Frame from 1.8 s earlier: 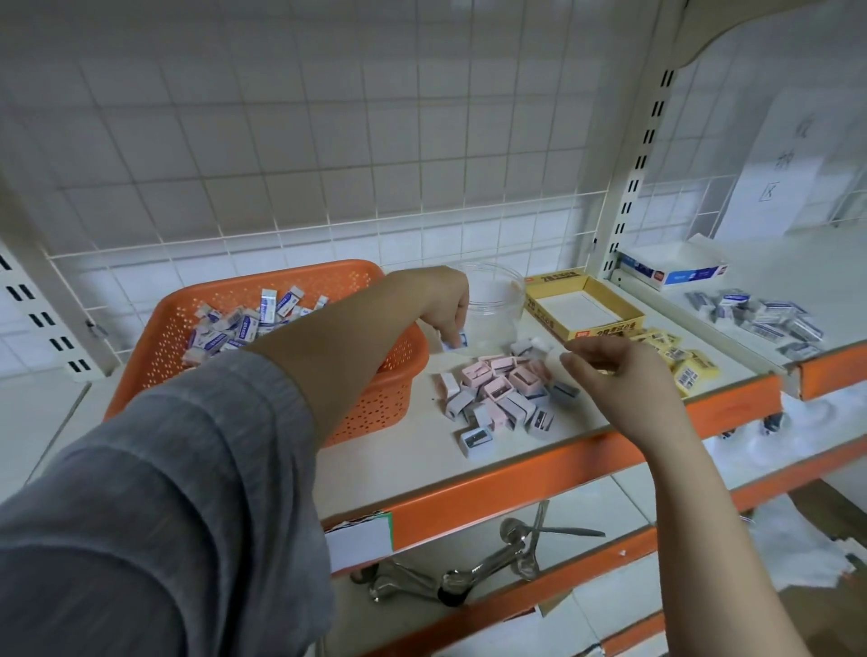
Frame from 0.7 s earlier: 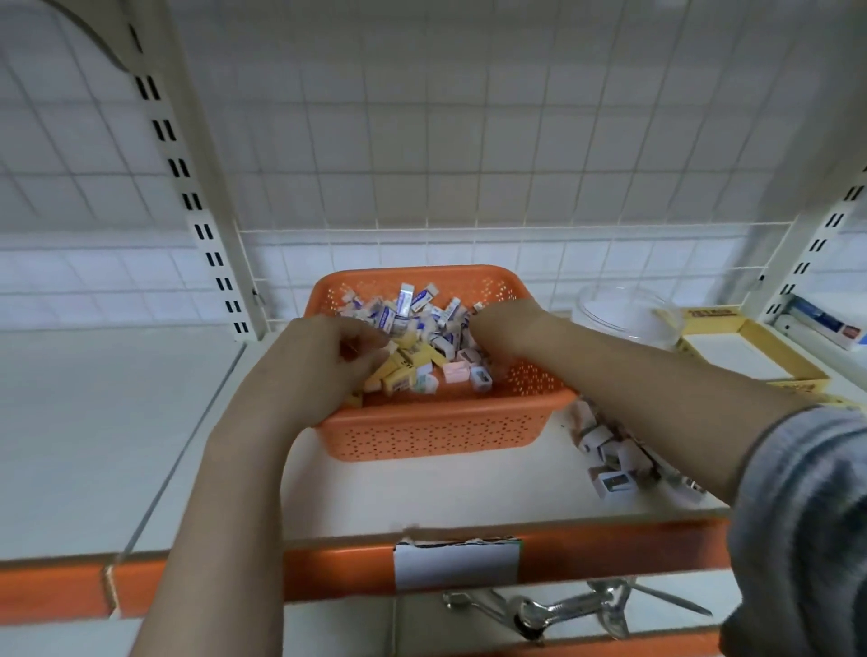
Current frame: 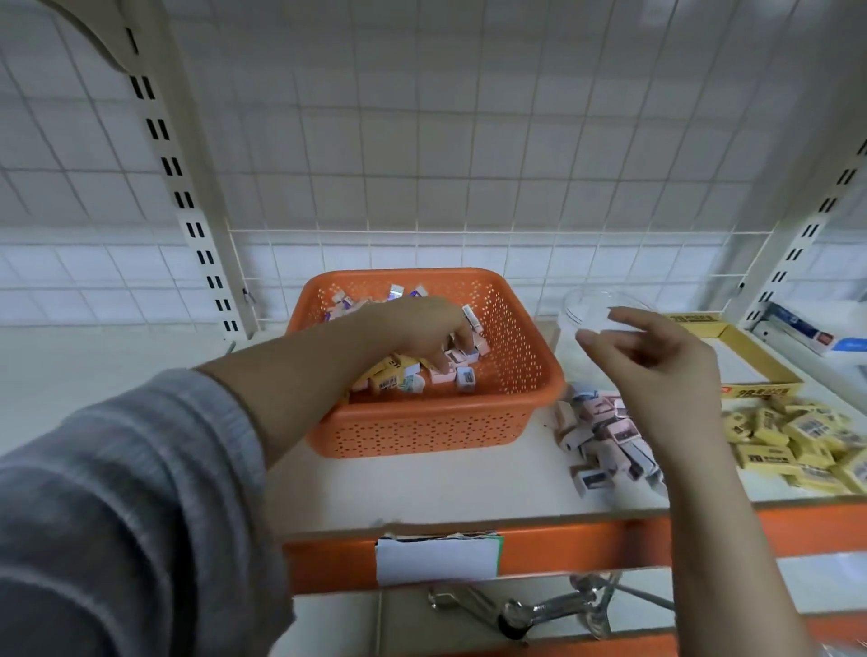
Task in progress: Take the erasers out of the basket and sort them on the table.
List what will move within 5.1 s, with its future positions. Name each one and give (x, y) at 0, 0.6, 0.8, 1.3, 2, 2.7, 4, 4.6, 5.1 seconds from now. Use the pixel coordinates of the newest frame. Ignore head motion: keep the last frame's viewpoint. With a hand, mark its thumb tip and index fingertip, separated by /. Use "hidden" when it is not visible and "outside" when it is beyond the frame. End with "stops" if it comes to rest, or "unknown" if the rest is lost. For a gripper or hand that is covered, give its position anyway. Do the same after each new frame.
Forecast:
white pencil sharpener: (592, 322) (659, 339) (662, 368) (661, 400) hidden hidden hidden hidden hidden
light blue pencil sharpener: hidden (475, 328) (498, 298) (606, 353) (586, 385) stops
pink pencil sharpener: hidden hidden hidden hidden hidden hidden (658, 376) (718, 441) (718, 441)
yellow 2B eraser: hidden hidden hidden hidden hidden hidden (494, 300) (757, 378) (761, 404)
left hand: (444, 368)/(467, 347) (483, 337)/(481, 321) (519, 302)/(506, 295) (619, 363)/(612, 343) (486, 336)/(490, 318) (334, 350)/(338, 338) (509, 312)/(492, 300) (780, 381)/(755, 368) (795, 403)/(770, 389)
right hand: (579, 330)/(602, 310) (642, 353)/(663, 330) (650, 379)/(664, 355) (707, 406)/(709, 387) (580, 328)/(570, 318) (449, 368)/(445, 357) (649, 383)/(659, 386) (850, 409)/(829, 394) outside

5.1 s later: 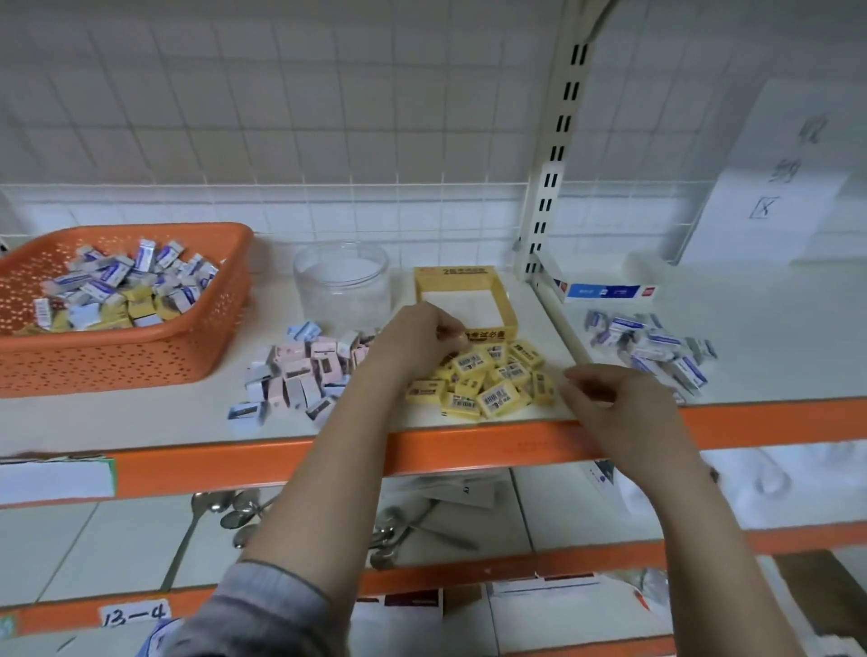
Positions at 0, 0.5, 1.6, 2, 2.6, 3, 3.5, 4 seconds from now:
yellow 2B eraser: hidden hidden (108, 325) (113, 325) (136, 253) (134, 251) (173, 276) (439, 320)
yellow 2B eraser: hidden hidden hidden hidden hidden (42, 310) (47, 285) (251, 332)
left hand: (470, 342)/(466, 331) (270, 289)/(280, 277) outside outside (41, 339)/(77, 314) (22, 316)/(61, 293) (43, 296)/(58, 269) (255, 345)/(255, 313)
right hand: (561, 381)/(560, 369) (427, 331)/(426, 315) (113, 326)/(112, 318) (122, 323)/(115, 316) (143, 271)/(141, 254) (142, 268)/(140, 252) (177, 291)/(174, 283) (443, 318)/(445, 314)

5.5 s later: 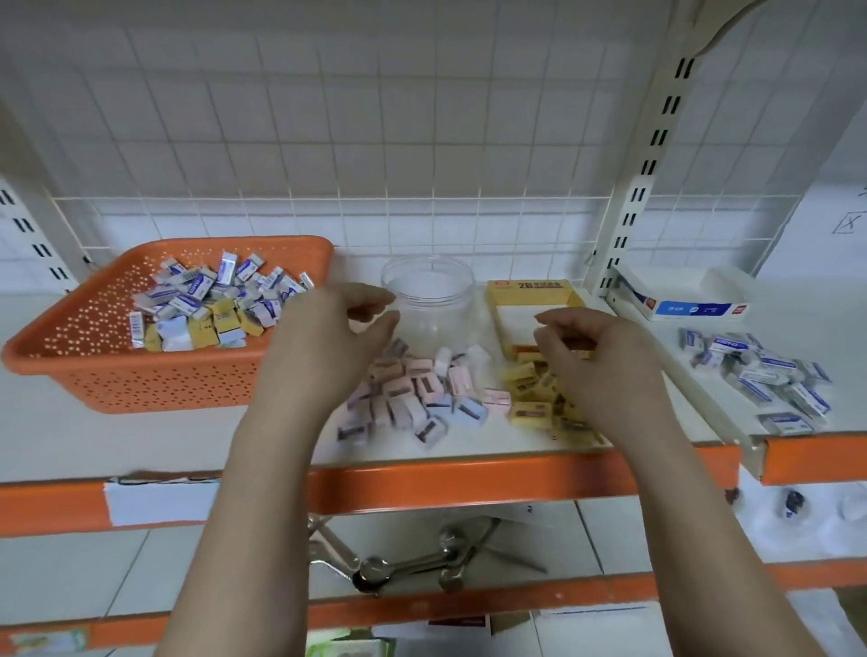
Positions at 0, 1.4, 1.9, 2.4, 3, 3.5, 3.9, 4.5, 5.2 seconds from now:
pink pencil sharpener: hidden (249, 280) (240, 279) (253, 297) (332, 306) (482, 360) (461, 391) hidden hidden
white eraser with blue label: hidden hidden hidden hidden (157, 265) (305, 323) (319, 360) (517, 328) (792, 365)
left hand: (390, 310)/(393, 290) (128, 290)/(147, 278) (215, 296)/(200, 272) (204, 294)/(181, 276) (163, 281)/(168, 256) (305, 334)/(312, 299) (322, 375)/(325, 338) (522, 332)/(531, 317) (802, 351)/(796, 332)
right hand: (543, 326)/(533, 315) (242, 296)/(254, 273) (220, 302)/(249, 277) (239, 316)/(253, 286) (316, 316)/(340, 299) (473, 370)/(484, 347) (460, 401)/(467, 386) (671, 378)/(698, 351) outside

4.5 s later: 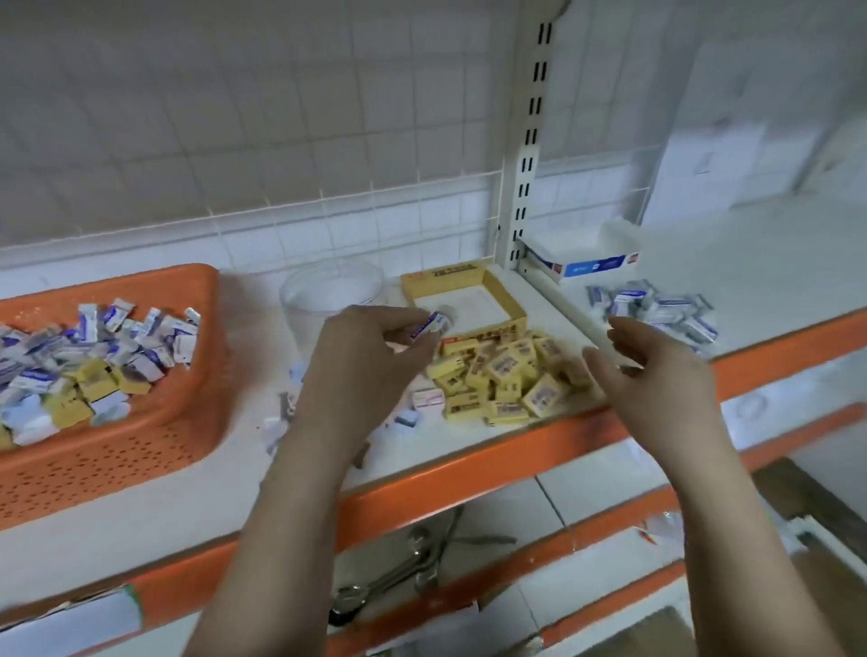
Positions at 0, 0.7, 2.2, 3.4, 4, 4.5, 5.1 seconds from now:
white eraser with blue label: (429, 326) (681, 301) hidden hidden hidden hidden hidden
white pencil sharpener: hidden hidden hidden (100, 354) (333, 370) hidden hidden
white eraser with blue label: hidden hidden hidden hidden (73, 340) (136, 359) (497, 327)
left hand: (436, 330)/(442, 312) (687, 287)/(678, 271) outside (30, 384)/(65, 363) (77, 343)/(92, 322) (141, 356)/(158, 318) (515, 327)/(512, 310)
right hand: (584, 342)/(603, 309) (813, 321)/(817, 288) (83, 324)/(98, 277) (79, 373)/(94, 327) (290, 369)/(316, 329) (324, 364)/(354, 334) (646, 372)/(655, 340)

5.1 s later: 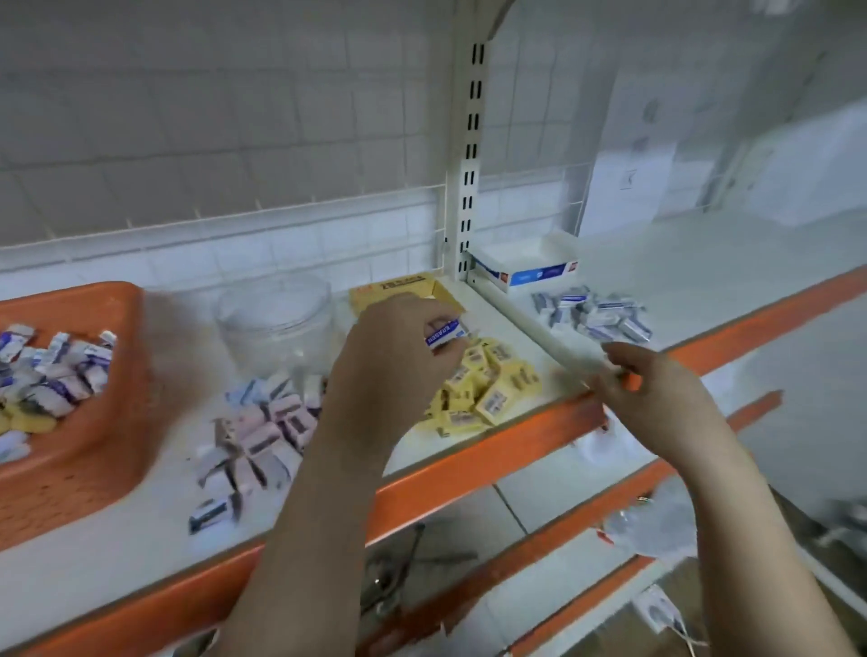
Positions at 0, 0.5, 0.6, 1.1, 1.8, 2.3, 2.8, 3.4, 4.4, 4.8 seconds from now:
white eraser with blue label: (447, 333) (613, 335) (615, 333) hidden hidden hidden hidden hidden hidden hidden
yellow 2B eraser: hidden hidden hidden hidden hidden hidden outside outside (62, 353) (176, 339)
left hand: (465, 333)/(461, 316) (633, 339)/(620, 321) (635, 339)/(623, 320) (514, 286)/(512, 281) outside outside outside outside outside outside
right hand: (592, 372)/(598, 341) (713, 349)/(715, 318) (713, 351)/(715, 320) (626, 330)/(616, 308) (79, 367)/(115, 305) outside outside (23, 345)/outside (77, 356)/(57, 339) (182, 349)/(173, 320)

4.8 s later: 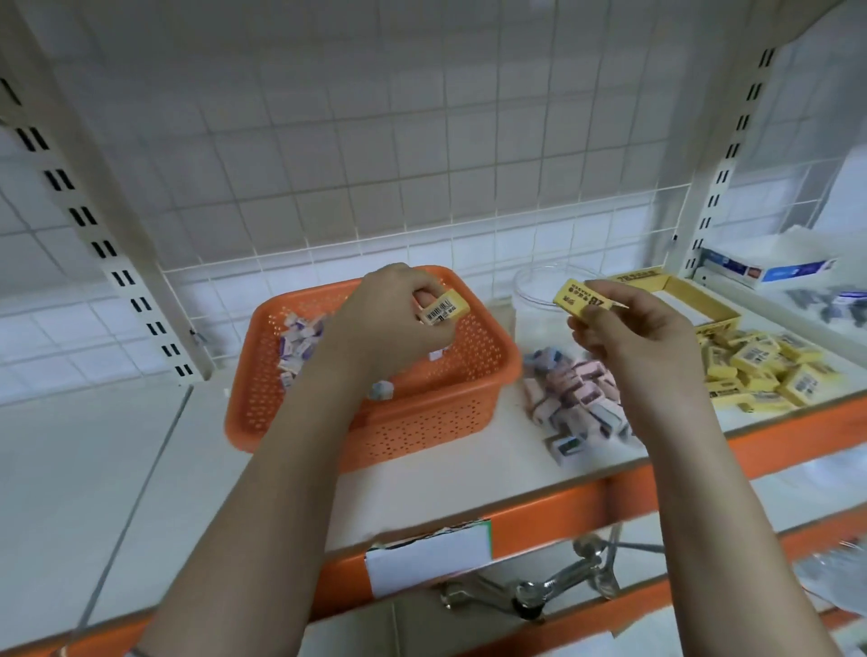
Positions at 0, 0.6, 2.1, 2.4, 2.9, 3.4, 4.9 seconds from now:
yellow 2B eraser: (583, 299) (864, 332) hidden hidden hidden hidden hidden
yellow 2B eraser: (443, 309) (713, 371) hidden hidden hidden hidden hidden
yellow 2B eraser: (384, 361) (384, 361) (384, 361) (384, 361) (376, 357) (404, 297) (849, 338)
left hand: (454, 319)/(450, 304) (730, 381)/(704, 357) (520, 313)/(517, 303) (336, 330)/(341, 322) (283, 339)/(293, 327) (310, 356)/(306, 339) (805, 362)/(770, 340)
right hand: (588, 307)/(581, 285) outside/(864, 322) (669, 317)/(661, 313) (452, 308)/(450, 298) (379, 368)/(389, 343) (409, 297)/(411, 295) outside/(845, 323)

